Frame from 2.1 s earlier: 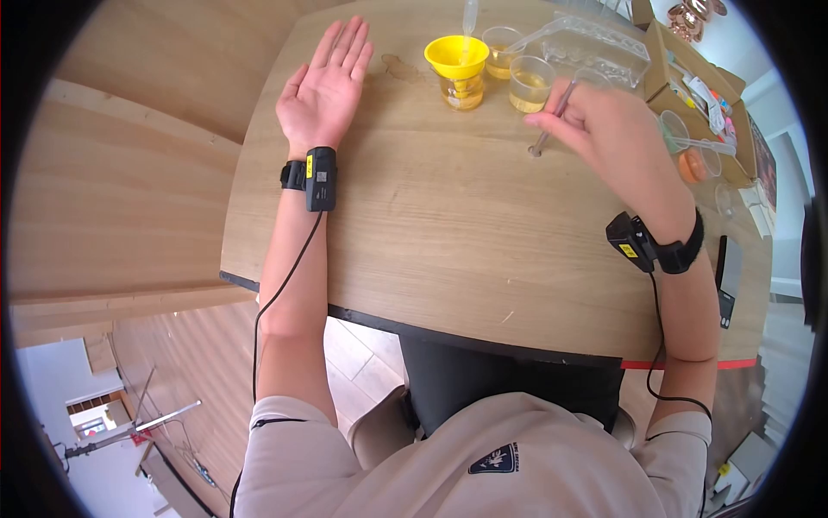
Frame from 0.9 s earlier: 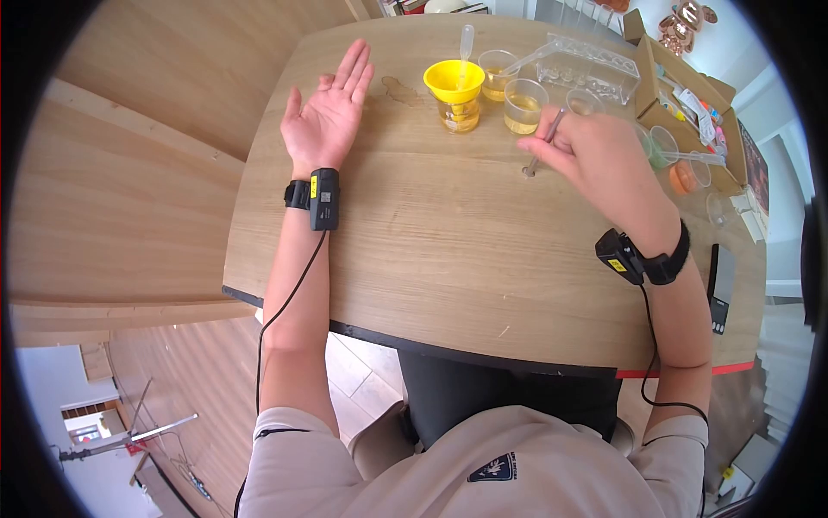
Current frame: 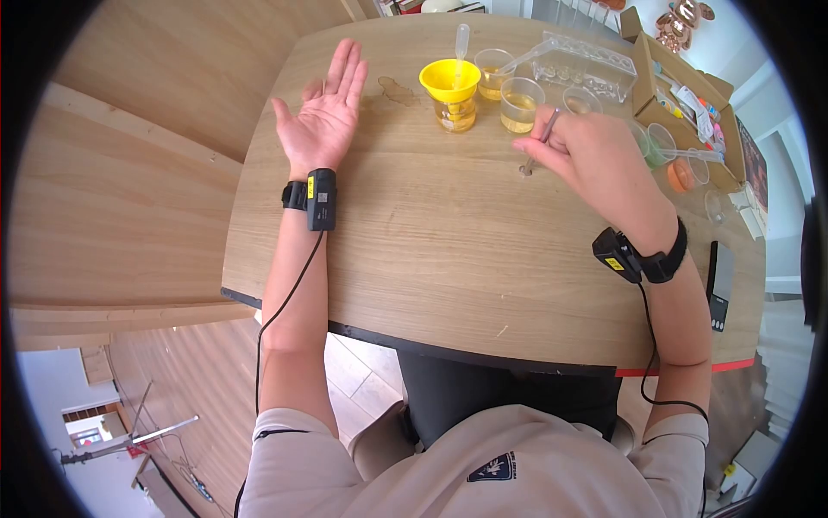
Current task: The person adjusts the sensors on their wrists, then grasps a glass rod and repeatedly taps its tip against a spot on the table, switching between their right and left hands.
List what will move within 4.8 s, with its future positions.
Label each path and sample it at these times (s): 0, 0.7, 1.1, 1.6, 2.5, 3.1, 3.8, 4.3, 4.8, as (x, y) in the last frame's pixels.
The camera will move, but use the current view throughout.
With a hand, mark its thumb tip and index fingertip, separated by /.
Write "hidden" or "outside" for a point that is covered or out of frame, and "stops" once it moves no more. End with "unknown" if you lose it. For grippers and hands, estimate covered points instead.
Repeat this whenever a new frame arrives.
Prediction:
left hand: (275, 92)/(313, 68) (271, 97)/(318, 55) (271, 97)/(303, 103) (273, 96)/(297, 118) stops

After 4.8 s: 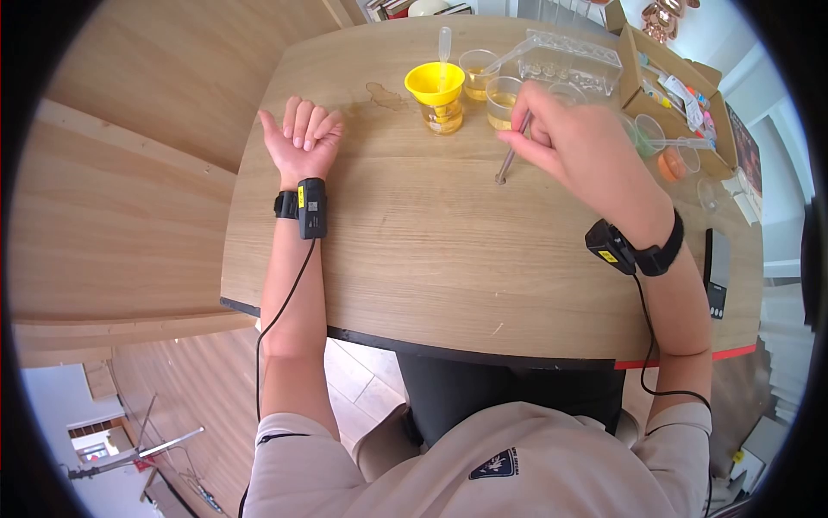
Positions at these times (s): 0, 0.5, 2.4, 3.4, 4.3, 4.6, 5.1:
right hand: (509, 136)/(532, 122) (513, 141)/(533, 123) (504, 145)/(534, 128) (521, 156)/(535, 138) (517, 166)/(531, 147) stops

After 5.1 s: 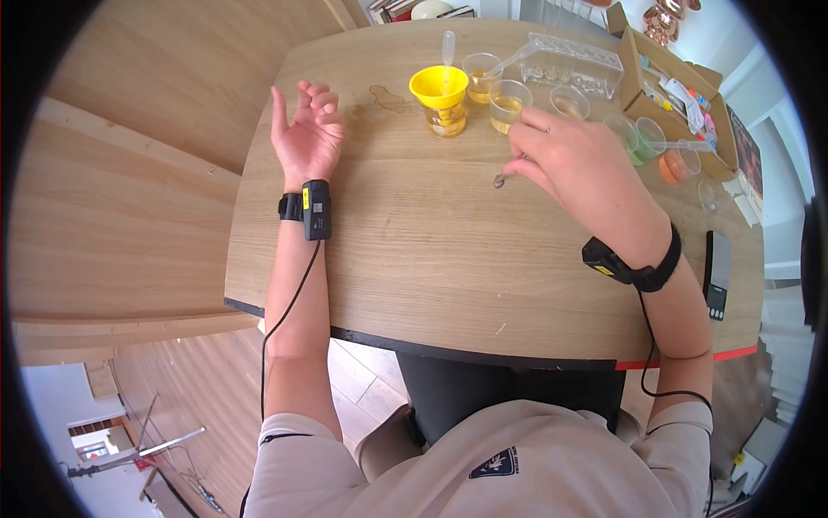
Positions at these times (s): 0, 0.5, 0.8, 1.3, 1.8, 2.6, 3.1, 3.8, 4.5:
thin metal stirring rod with spoon tip: (520, 158) (525, 159) (522, 159) (523, 158) (493, 163) (497, 169) (503, 166) (514, 177) (518, 172)
left hand: (270, 91)/(297, 89) (293, 89)/(302, 78) (308, 92)/(307, 66) (304, 91)/(306, 66) (263, 97)/(309, 62) stops
right hand: (517, 171)/(529, 153) (526, 170)/(529, 155) (529, 170)/(526, 159) (519, 173)/(532, 159) (496, 165)/(498, 150) (504, 175)/(506, 166) (512, 173)/(515, 161) (519, 178)/(527, 167) (527, 172)/(534, 163)

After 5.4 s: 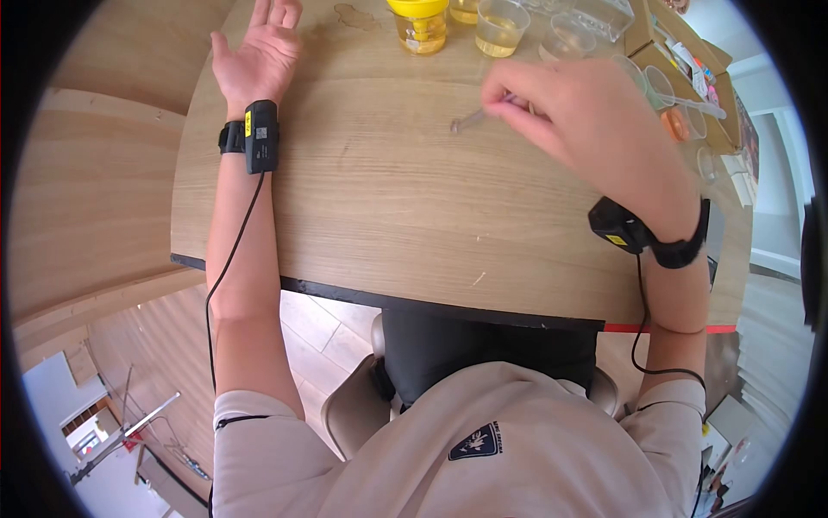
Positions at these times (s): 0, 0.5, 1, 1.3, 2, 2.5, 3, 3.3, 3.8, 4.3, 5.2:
thin metal stirring rod with spoon tip: (502, 102) (520, 82) (542, 80) (552, 87) (570, 87) (588, 99) (549, 94) (569, 103) (569, 89) (489, 85) (513, 71)
left hand: (209, 25)/outside (209, 24)/outside (210, 23)/outside (209, 33)/outside (212, 30)/outside (212, 29)/outside (212, 29)/outside (211, 30)/outside (211, 30)/outside (211, 23)/outside (261, 7)/(253, 19)
right hand: (505, 105)/(513, 98) (524, 85)/(531, 74) (542, 77)/(549, 68) (552, 85)/(560, 77) (561, 84)/(573, 81) (580, 93)/(589, 86) (552, 92)/(558, 84) (567, 104)/(575, 102) (572, 91)/(582, 88) (490, 105)/(489, 91) (526, 89)/(521, 73)

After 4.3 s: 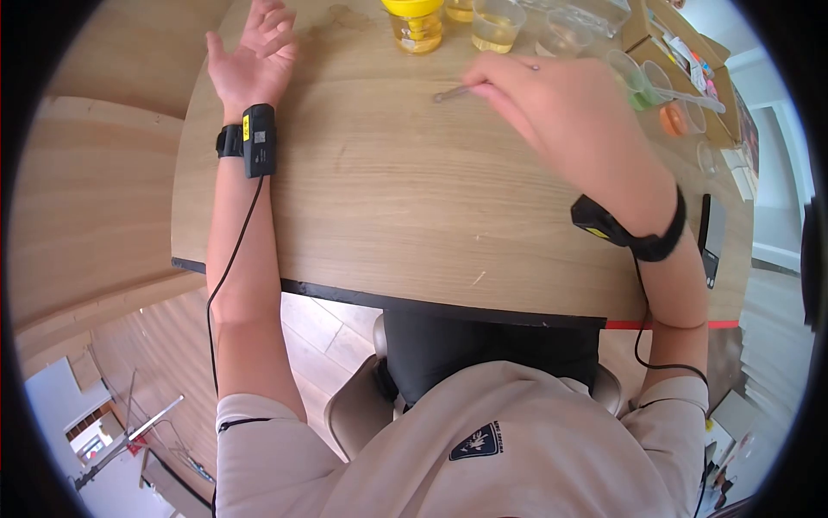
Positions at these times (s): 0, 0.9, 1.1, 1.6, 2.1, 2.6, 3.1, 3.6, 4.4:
thin metal stirring rod with spoon tip: (484, 83) (508, 68) (510, 79) (520, 109) (507, 82) (527, 94) (539, 81) (559, 98) (701, 263)
left hand: (206, 28)/outside (255, 10)/(248, 23) (243, 12)/(234, 43) (239, 12)/(230, 53) (236, 8)/(230, 54) (205, 39)/(231, 61) (203, 44)/(234, 63) (205, 42)/(233, 64) (487, 62)/(441, 150)
right hand: (485, 103)/(484, 89) (521, 86)/(516, 70) (527, 85)/(531, 71) (518, 107)/(529, 99) (515, 87)/(520, 80) (533, 96)/(541, 86) (549, 97)/(552, 87) (571, 96)/(575, 90) (705, 281)/(706, 285)

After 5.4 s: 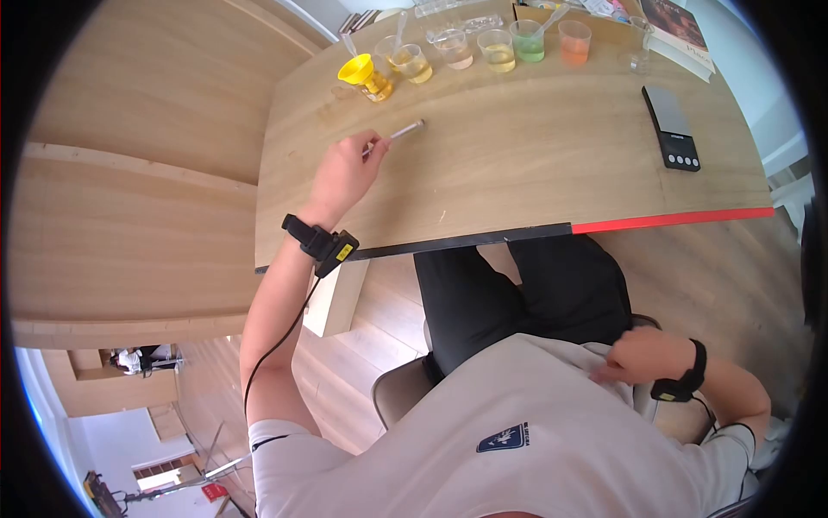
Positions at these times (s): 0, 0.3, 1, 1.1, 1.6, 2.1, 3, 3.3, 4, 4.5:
thin metal stirring rod with spoon tip: (389, 139) (389, 129) (370, 65) (376, 63) (380, 57) (377, 56) (373, 117) (381, 118) (406, 119) (393, 111)
left hand: (386, 141)/(380, 144) (390, 134)/(385, 130) (368, 73)/(365, 67) (375, 65)/(372, 60) (385, 59)/(379, 58) (380, 58)/(372, 59) (379, 113)/(367, 115) (391, 118)/(379, 120) (415, 119)/(404, 119) (402, 114)/(391, 112)
right hand: (594, 380)/(625, 377) (600, 388)/(616, 421) (584, 356)/(576, 396) (583, 357)/(574, 394) stops

